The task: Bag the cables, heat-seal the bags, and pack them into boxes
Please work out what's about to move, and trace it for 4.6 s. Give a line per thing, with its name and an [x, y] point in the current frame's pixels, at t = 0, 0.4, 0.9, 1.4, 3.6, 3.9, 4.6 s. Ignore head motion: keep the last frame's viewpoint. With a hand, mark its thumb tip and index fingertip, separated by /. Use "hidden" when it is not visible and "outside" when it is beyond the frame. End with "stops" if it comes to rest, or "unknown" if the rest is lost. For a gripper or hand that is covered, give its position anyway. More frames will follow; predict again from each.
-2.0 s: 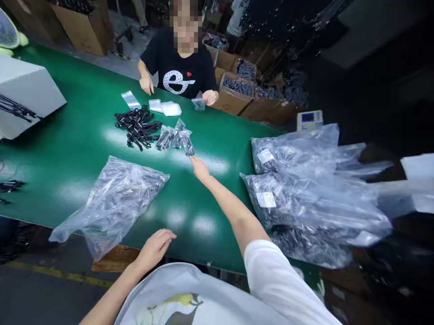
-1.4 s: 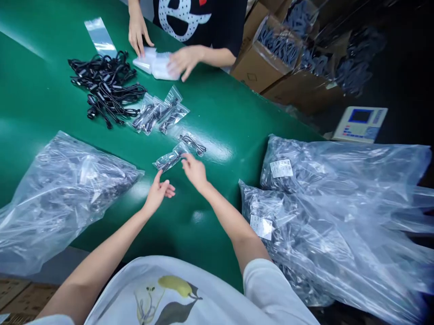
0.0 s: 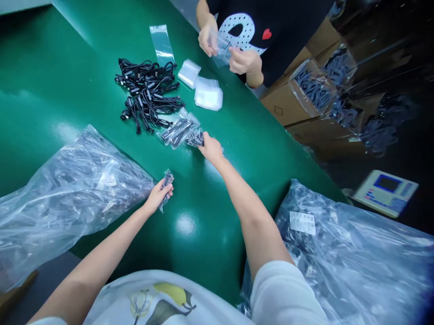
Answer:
large clear bag of packed cables: [81, 191] [81, 191] [81, 191] [81, 191] [86, 216] [91, 215] [101, 202]
small bagged black cable: [166, 188] [170, 188] [164, 194] [162, 197] hidden hidden hidden
small bagged black cable: [196, 140] [192, 190] hidden hidden hidden hidden hidden
bunch of small bagged cables: [177, 132] [177, 132] [178, 132] [184, 159] hidden hidden hidden
left hand: [174, 184]/[173, 179] [180, 191]/[180, 185] [170, 200]/[168, 190] [168, 204]/[167, 189] outside/[16, 311] outside/[50, 309] outside/[40, 301]
right hand: [198, 146]/[198, 139] [183, 187]/[182, 183] [184, 138]/[176, 134] [185, 154]/[184, 152] unknown

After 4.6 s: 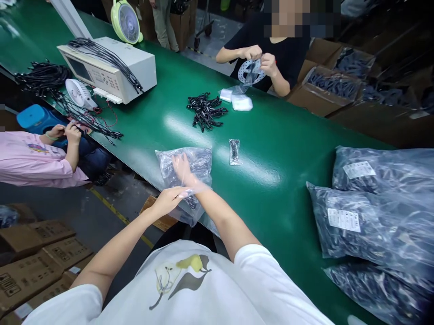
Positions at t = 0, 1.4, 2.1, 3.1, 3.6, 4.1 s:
left hand: [185, 192]/[193, 190] [189, 183]/[196, 181] [184, 199]/[192, 194] [190, 190]/[195, 184] [181, 199]/[188, 195] [185, 211]/[190, 208]
right hand: [178, 165]/[171, 159] [179, 166]/[177, 167] unknown

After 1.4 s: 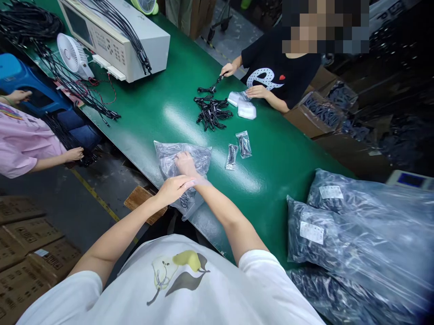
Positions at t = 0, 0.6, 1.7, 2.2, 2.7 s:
left hand: [191, 182]/[198, 181] [183, 197]/[190, 193] [190, 189]/[196, 184] [179, 197]/[187, 194] [181, 209]/[185, 206]

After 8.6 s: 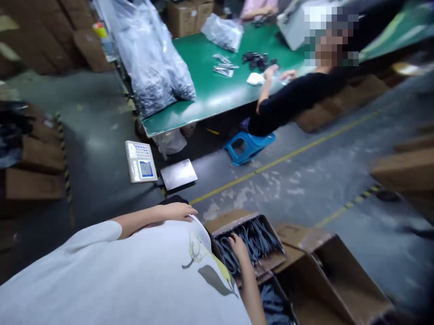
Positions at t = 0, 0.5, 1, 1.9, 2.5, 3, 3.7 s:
large labeled bag of packed cables: [175, 70] [175, 70] [175, 70] [177, 80] [194, 71] [210, 143] [189, 169]
left hand: [188, 219]/[194, 213] [231, 166]/[230, 164] [232, 141]/[226, 140] [179, 51]/[165, 51] [203, 62]/[204, 66] [217, 128]/[204, 129] [190, 161]/[190, 164]

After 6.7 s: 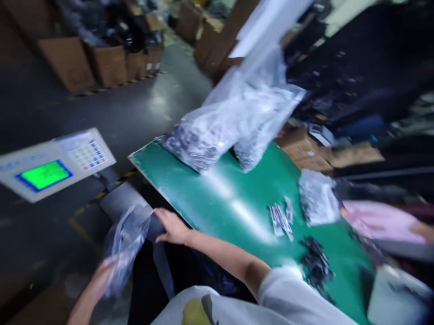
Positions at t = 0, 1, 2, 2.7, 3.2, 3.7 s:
large labeled bag of packed cables: [126, 244] [329, 206] [317, 173] [312, 168] [309, 164] [326, 165]
right hand: [159, 235]/[155, 212] [308, 203]/[307, 211] [301, 177]/[309, 167] unknown

